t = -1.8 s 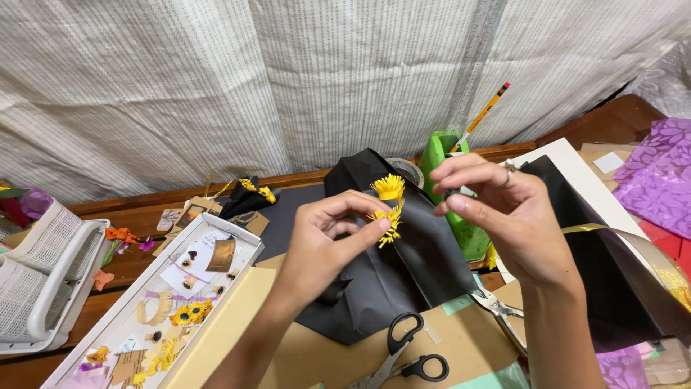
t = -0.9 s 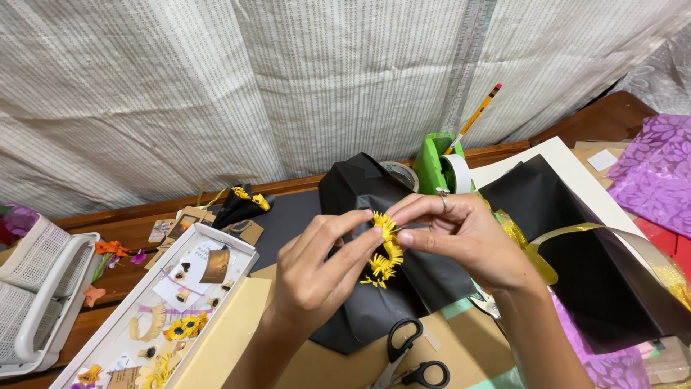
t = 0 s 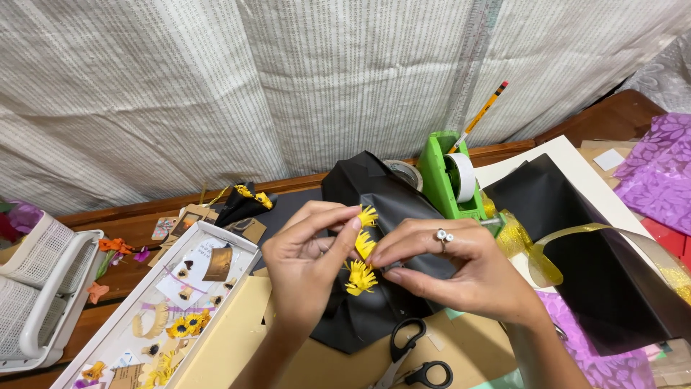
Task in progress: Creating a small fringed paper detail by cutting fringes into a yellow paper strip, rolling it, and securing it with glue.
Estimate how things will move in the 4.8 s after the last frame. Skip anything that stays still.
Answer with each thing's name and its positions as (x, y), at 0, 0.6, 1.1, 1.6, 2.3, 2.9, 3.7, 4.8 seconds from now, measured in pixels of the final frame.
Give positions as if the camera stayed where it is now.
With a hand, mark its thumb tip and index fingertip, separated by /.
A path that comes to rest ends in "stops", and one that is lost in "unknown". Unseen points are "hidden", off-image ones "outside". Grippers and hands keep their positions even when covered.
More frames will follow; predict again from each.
yellow fringed paper strip: (363, 249) (353, 245) (366, 256) (373, 259) (384, 259) (388, 252) (380, 258) (359, 258)
left hand: (356, 223)/(359, 212) (337, 208)/(350, 204) (367, 226)/(391, 224) (376, 240)/(375, 241) (376, 244)/(392, 239) (382, 247)/(379, 263) (382, 244)/(386, 238) (368, 234)/(373, 229)
right hand: (385, 274)/(376, 269) (380, 289)/(368, 286) (410, 266)/(397, 258) (391, 247)/(388, 239) (393, 239)/(391, 232) (390, 242)/(383, 220) (391, 239)/(394, 233) (416, 210)/(417, 212)

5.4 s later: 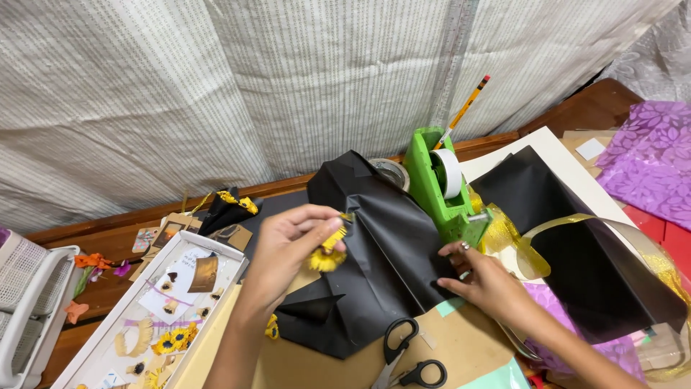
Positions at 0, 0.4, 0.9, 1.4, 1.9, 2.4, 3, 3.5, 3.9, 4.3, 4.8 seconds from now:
yellow fringed paper strip: (328, 249) (357, 261) (329, 258) (325, 252) (330, 256) (333, 260) (353, 290) (371, 307) (354, 285) (358, 285) (373, 296)
yellow glue stick: hidden hidden hidden hidden hidden (428, 203) (463, 198) (461, 200) (437, 245) (431, 259) (436, 256)
creased black wrapping sheet: (369, 255) (345, 265) (360, 261) (360, 260) (347, 260) (330, 239) stops
left hand: (339, 225)/(343, 221) (365, 243)/(368, 248) (349, 237)/(350, 239) (344, 232)/(347, 231) (348, 237)/(352, 235) (353, 241)/(357, 238) (386, 280)/(384, 279) (404, 294)/(404, 294) (382, 278)/(384, 277) (381, 279)/(385, 277) (392, 279)/(393, 272)
right hand: (440, 281)/(441, 257) (420, 308)/(391, 290) (402, 308)/(397, 242) (401, 245)/(373, 215) (379, 236)/(373, 220) (425, 210)/(421, 187) (477, 156)/(439, 175) (495, 166)/(456, 172) (403, 266)/(395, 252) (393, 272)/(400, 275) (395, 275)/(402, 278)

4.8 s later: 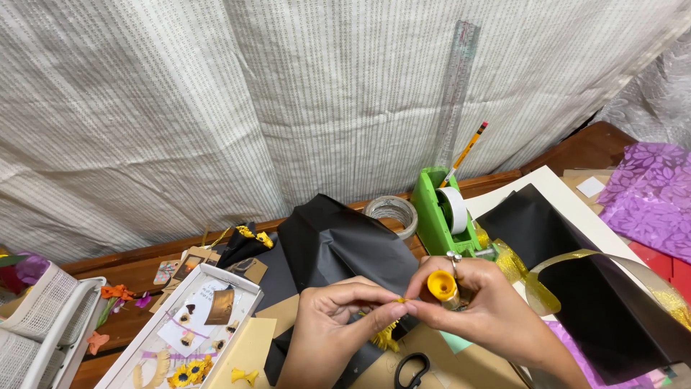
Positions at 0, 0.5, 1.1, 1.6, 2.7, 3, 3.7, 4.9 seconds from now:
yellow fringed paper strip: (387, 327) (380, 317) (367, 305) (376, 315) (380, 322) (380, 327) stops
yellow glue stick: (445, 289) (447, 256) (436, 274) (436, 255) (494, 244) (461, 293) (455, 289) (512, 270)
left hand: (404, 310)/(404, 304) (390, 300)/(396, 286) (377, 283)/(382, 269) (390, 297)/(394, 279) (393, 305)/(398, 287) (393, 307)/(399, 283) (396, 314)/(402, 289) (394, 313)/(401, 293)
right hand: (407, 306)/(413, 310) (447, 256)/(418, 245) (450, 261)/(427, 255) (433, 262)/(427, 242) (480, 261)/(496, 231) (447, 314)/(465, 276) (432, 306)/(459, 274) (496, 281)/(527, 255)

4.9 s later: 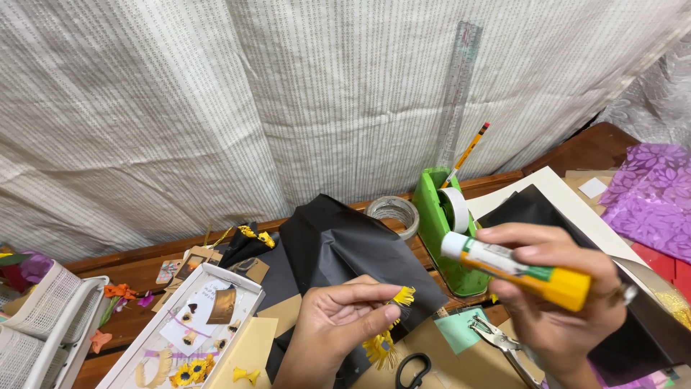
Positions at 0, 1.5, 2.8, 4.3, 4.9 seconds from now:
yellow fringed paper strip: (384, 332) (379, 325) (386, 314) (366, 307) (369, 309)
yellow glue stick: (515, 271) (450, 288) (443, 263) (477, 180) (473, 181)
left hand: (396, 314)/(403, 293) (385, 306)/(391, 284) (395, 303)/(401, 282) (371, 295)/(375, 270) (385, 308)/(374, 256)
right hand: (498, 282)/(530, 256) (449, 305)/(452, 300) (432, 277)/(432, 258) (468, 188)/(483, 186) (501, 137)/(504, 157)

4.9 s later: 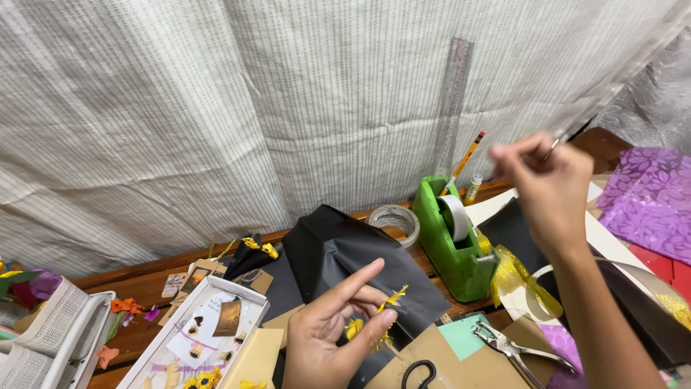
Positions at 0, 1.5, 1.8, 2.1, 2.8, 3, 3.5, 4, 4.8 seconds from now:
yellow fringed paper strip: (376, 317) (384, 318) (389, 316) (361, 333) (394, 339) (394, 340) (367, 330) stops
left hand: (391, 316)/(380, 264) (407, 316)/(403, 297) (406, 315)/(401, 302) (400, 310)/(400, 301) (402, 314)/(403, 309) (400, 315)/(402, 310) (406, 316)/(404, 299) (398, 308)/(403, 307) (401, 309)/(405, 309)
right hand: (498, 146)/(502, 165) (417, 316)/(413, 282) (419, 313)/(413, 280) (416, 312)/(414, 285) (409, 316)/(407, 305) (408, 318)/(407, 309) (410, 312)/(413, 306) (414, 315)/(407, 297) (410, 309)/(412, 306)

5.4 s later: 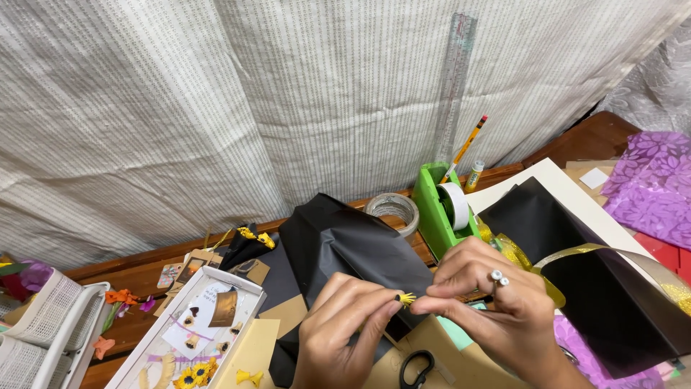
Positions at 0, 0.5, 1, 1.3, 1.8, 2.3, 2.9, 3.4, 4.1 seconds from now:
yellow fringed paper strip: (404, 299) (399, 287) (414, 303) (365, 299) (360, 307) (360, 310) (363, 311) (366, 323) (398, 303)
left hand: (396, 300)/(402, 296) (397, 296)/(394, 292) (413, 314)/(407, 307) (380, 287)/(377, 281) (377, 286)/(378, 282) (379, 290)/(380, 286) (382, 292)/(384, 289) (401, 302)/(405, 293) (398, 302)/(405, 296)
right hand: (410, 308)/(437, 301) (411, 310)/(408, 289) (416, 310)/(425, 310) (437, 316)/(436, 313) (449, 304)/(455, 301) (439, 304)/(441, 301) (435, 296)/(466, 306) (412, 307)/(405, 293) (411, 295)/(410, 289)

